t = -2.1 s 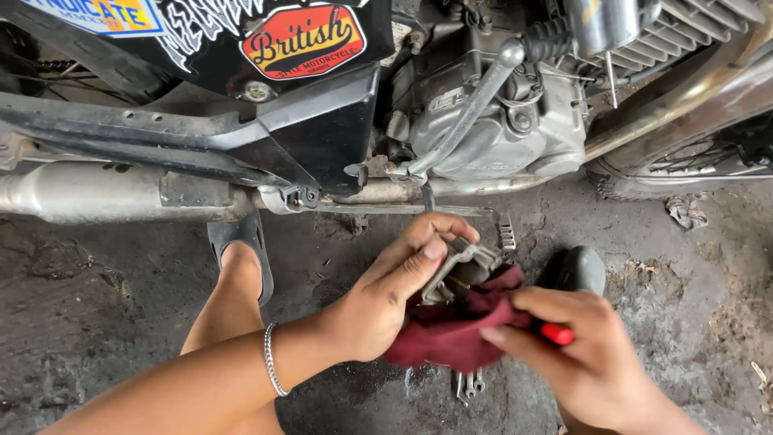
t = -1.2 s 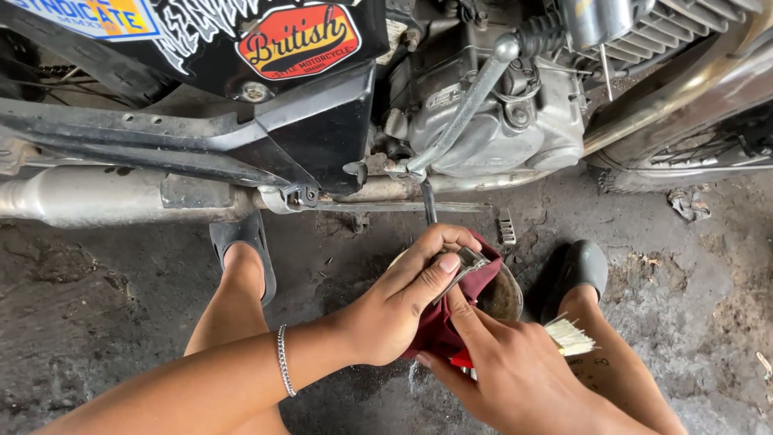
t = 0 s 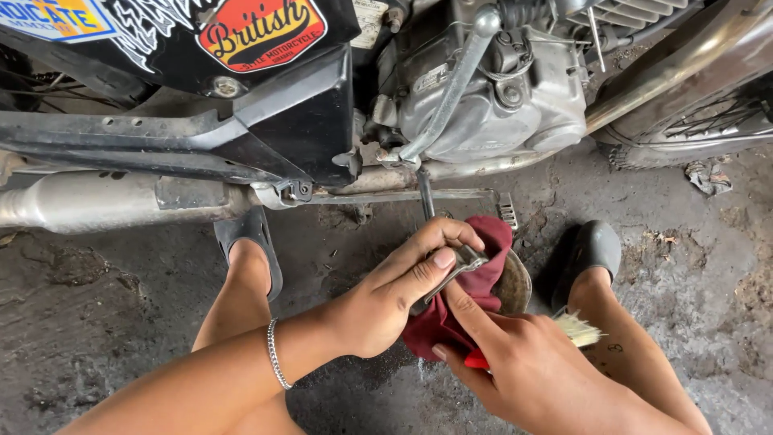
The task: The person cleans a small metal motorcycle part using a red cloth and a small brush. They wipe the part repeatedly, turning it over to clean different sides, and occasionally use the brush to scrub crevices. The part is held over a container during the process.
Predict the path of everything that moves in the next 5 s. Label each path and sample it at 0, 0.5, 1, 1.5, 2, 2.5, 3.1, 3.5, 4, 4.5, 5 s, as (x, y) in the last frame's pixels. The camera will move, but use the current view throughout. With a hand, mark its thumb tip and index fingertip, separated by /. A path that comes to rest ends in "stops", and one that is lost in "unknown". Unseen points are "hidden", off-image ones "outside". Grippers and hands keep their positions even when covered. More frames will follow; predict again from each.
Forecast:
metal carburetor float bowl: (451, 268) (453, 269) (440, 259) (449, 266) (441, 259) (430, 250) (438, 253) (443, 266) (451, 272) (435, 251) (446, 251)
dark red cloth: (465, 290) (464, 284) (476, 305) (448, 290) (419, 316) (456, 300) (446, 278) (450, 281) (461, 291) (525, 259) (460, 268)
small red-handled brush: (535, 343) (478, 365) (569, 324) (563, 329) (504, 358) (536, 327) (570, 327) (554, 305) (511, 328) (628, 302) (571, 306)
left hand: (448, 250)/(481, 253) (448, 256)/(477, 254) (418, 227)/(453, 227) (436, 254)/(468, 252) (419, 242)/(450, 236) (405, 220)/(434, 218) (425, 234)/(452, 232) (431, 247)/(461, 249) (443, 249)/(468, 255) (414, 216)/(442, 217) (433, 231)/(460, 229)
right hand: (440, 355)/(440, 272) (433, 362)/(435, 279) (503, 297)/(506, 275) (458, 324)/(460, 285) (445, 402)/(409, 292) (478, 305)/(481, 287) (460, 310)/(460, 264) (465, 312)/(458, 280) (466, 317)/(456, 300) (550, 290)/(563, 269) (465, 298)/(463, 261)

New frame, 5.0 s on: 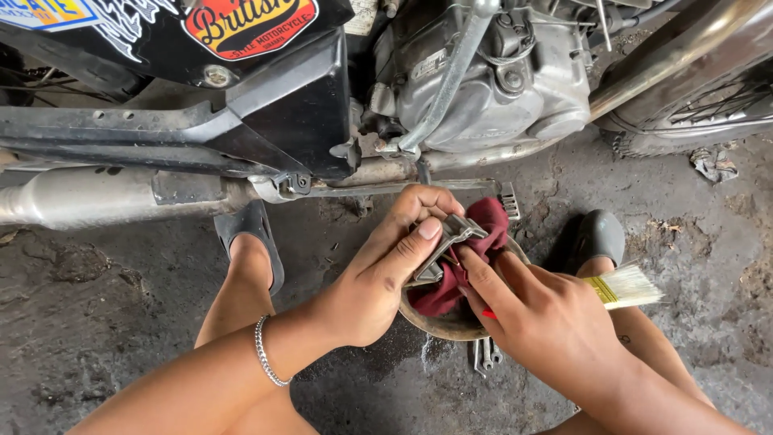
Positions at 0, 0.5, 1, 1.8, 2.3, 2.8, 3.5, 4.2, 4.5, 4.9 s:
metal carburetor float bowl: (446, 242) (445, 247) (452, 244) (465, 252) (461, 255) (474, 257) (472, 258) (475, 253) (467, 246) (433, 236)
dark red cloth: (461, 260) (466, 256) (490, 269) (476, 269) (460, 290) (455, 310) (463, 324) (458, 304) (464, 297) (495, 262)
small red-handled brush: (574, 296) (575, 306) (571, 293) (553, 314) (575, 306) (545, 334) (598, 324) (521, 350) (524, 310) (581, 285)
left hand: (432, 222)/(460, 219) (432, 226)/(460, 223) (429, 209)/(453, 210) (458, 237)/(481, 237) (456, 237)/(479, 239) (460, 245)/(485, 239) (463, 251)/(480, 245) (458, 260)/(483, 231) (453, 242)/(479, 227) (402, 199)/(434, 201)
right hand: (466, 290)/(464, 252) (471, 288)/(462, 257) (511, 275)/(506, 257) (448, 318)/(455, 259) (445, 308)/(469, 268) (430, 340)/(462, 284) (496, 312)/(484, 284) (464, 383)/(449, 321) (465, 304)/(467, 279) (535, 270)/(529, 251)

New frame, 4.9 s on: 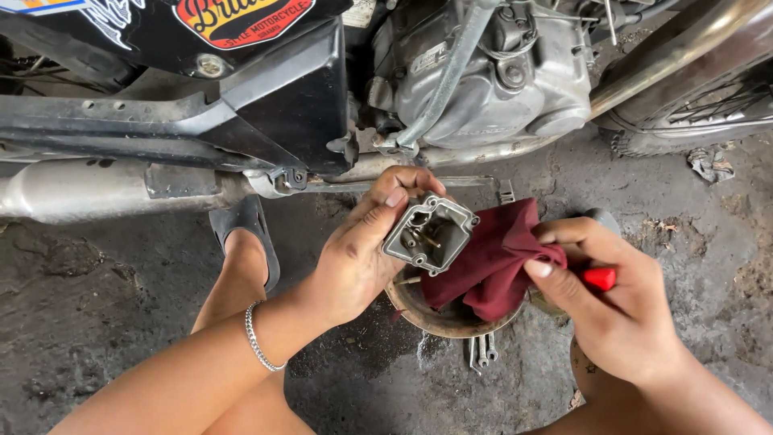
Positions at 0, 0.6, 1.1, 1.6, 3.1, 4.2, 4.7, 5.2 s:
metal carburetor float bowl: (431, 233) (443, 240) (445, 243) (453, 252) (424, 266) (402, 244) (409, 249) (414, 254)
dark red cloth: (493, 260) (496, 268) (507, 255) (494, 289) (469, 227) (443, 197) (447, 200) (448, 204)
small red-handled brush: (580, 284) (594, 289) (586, 289) (579, 312) (540, 269) (489, 285) (468, 292) (452, 321)
left hand: (400, 195)/(433, 197) (417, 202)/(456, 195) (417, 202)/(460, 191) (433, 211)/(474, 204) (425, 216)/(444, 243) (390, 196)/(412, 194) (390, 202)/(415, 199) (401, 207)/(423, 206)
right hand: (534, 268)/(528, 249) (544, 274)/(536, 252) (534, 264)/(538, 243) (506, 267)/(526, 259) (533, 227)/(507, 210) (506, 285)/(500, 283) (499, 301)/(494, 312) (480, 335)/(480, 331)

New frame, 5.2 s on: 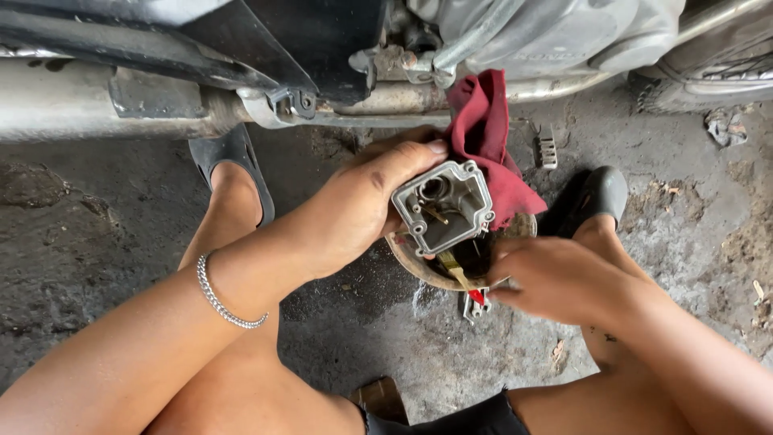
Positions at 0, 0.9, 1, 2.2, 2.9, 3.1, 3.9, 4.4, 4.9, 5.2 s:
metal carburetor float bowl: (443, 207) (484, 222) (485, 212) (517, 189) (511, 192) (504, 191) (512, 207) (487, 182) (509, 190) (508, 192)
dark red cloth: (489, 151) (578, 207) (582, 220) (542, 250) (535, 248) (521, 235) (506, 263) (605, 251) (587, 245) (567, 243)
left hand: (435, 150)/(456, 152) (490, 169)/(515, 153) (489, 159)/(512, 143) (517, 157)/(549, 125) (491, 154)/(538, 126) (478, 155)/(525, 128) (499, 179)/(536, 166) (454, 133)/(504, 133) (505, 187)/(526, 136) (506, 183)/(524, 135)
right hand: (493, 294)/(490, 289) (605, 186)/(631, 160) (612, 183)/(645, 170) (535, 221)/(541, 206) (514, 235)/(517, 188) (521, 239)/(508, 181) (515, 258)/(494, 227) (645, 228)/(602, 225) (575, 227)/(589, 222) (573, 228)/(590, 197)

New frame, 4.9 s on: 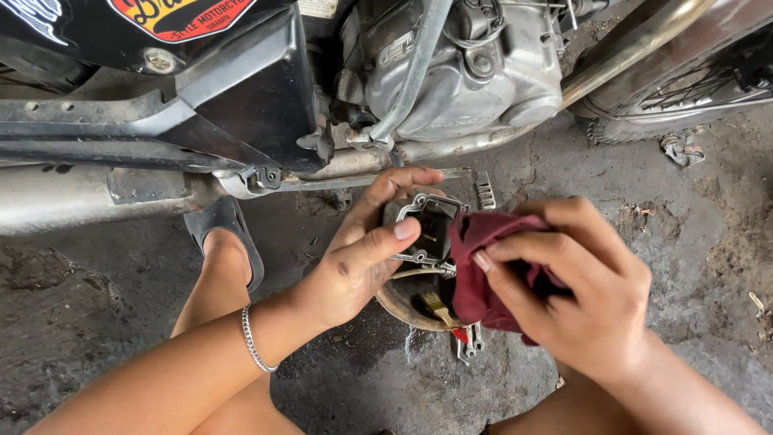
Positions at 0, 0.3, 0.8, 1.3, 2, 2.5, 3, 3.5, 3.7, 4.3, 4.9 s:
metal carburetor float bowl: (425, 228) (425, 230) (418, 221) (423, 224) (423, 236) (428, 232) (410, 221) (426, 223) (425, 229) stops
dark red cloth: (498, 268) (489, 268) (496, 257) (457, 240) (456, 254) (468, 309) (497, 312) (469, 258) (460, 261) (448, 265) (513, 272)
left hand: (414, 227)/(438, 182) (417, 224)/(435, 182) (412, 216)/(425, 171) (430, 235)/(439, 179) (428, 249)/(441, 201) (428, 250)/(442, 184) (388, 227)/(418, 162) (422, 244)/(438, 174) (415, 244)/(438, 175) (419, 247)/(439, 184) (413, 219)/(435, 177)
right hand: (487, 254)/(496, 249) (494, 255)/(498, 227) (494, 241)/(491, 227) (448, 265)/(452, 246) (458, 274)/(453, 254) (444, 298)/(431, 251) (481, 299)/(465, 283) (454, 271)/(452, 239) (458, 275)/(446, 252) (438, 296)/(432, 262) (534, 277)/(501, 251)

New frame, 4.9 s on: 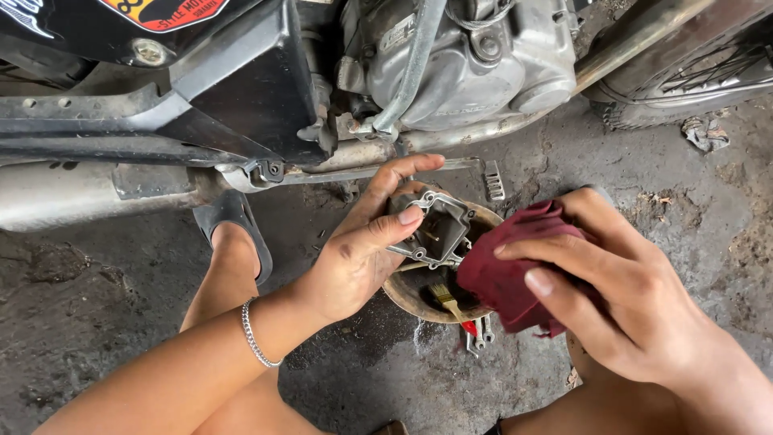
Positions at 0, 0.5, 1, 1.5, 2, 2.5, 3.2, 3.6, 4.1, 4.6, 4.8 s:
metal carburetor float bowl: (431, 227) (434, 226) (427, 222) (405, 206) (406, 200) (404, 200) (402, 200) (404, 200) (408, 210) (425, 238) (431, 240)
dark red cloth: (519, 268) (505, 276) (477, 268) (484, 266) (491, 292) (497, 270) (496, 290) (496, 318) (480, 269) (465, 255) (481, 246)
left hand: (414, 214)/(438, 170) (424, 221)/(442, 162) (423, 215)/(439, 163) (395, 196)/(405, 144) (392, 192)/(405, 138) (390, 190)/(401, 136) (388, 189)/(401, 137) (387, 192)/(401, 138) (394, 212)/(409, 138) (429, 256)/(444, 161) (434, 257)/(447, 169)
right hand: (542, 274)/(507, 246) (502, 286)/(547, 228) (486, 260)/(500, 251) (543, 207)/(538, 247) (535, 243)/(539, 252) (545, 214)/(500, 224) (568, 249)/(573, 281) (568, 262)/(548, 283) (495, 275)/(476, 240) (468, 274)/(455, 263) (469, 265)/(459, 244)

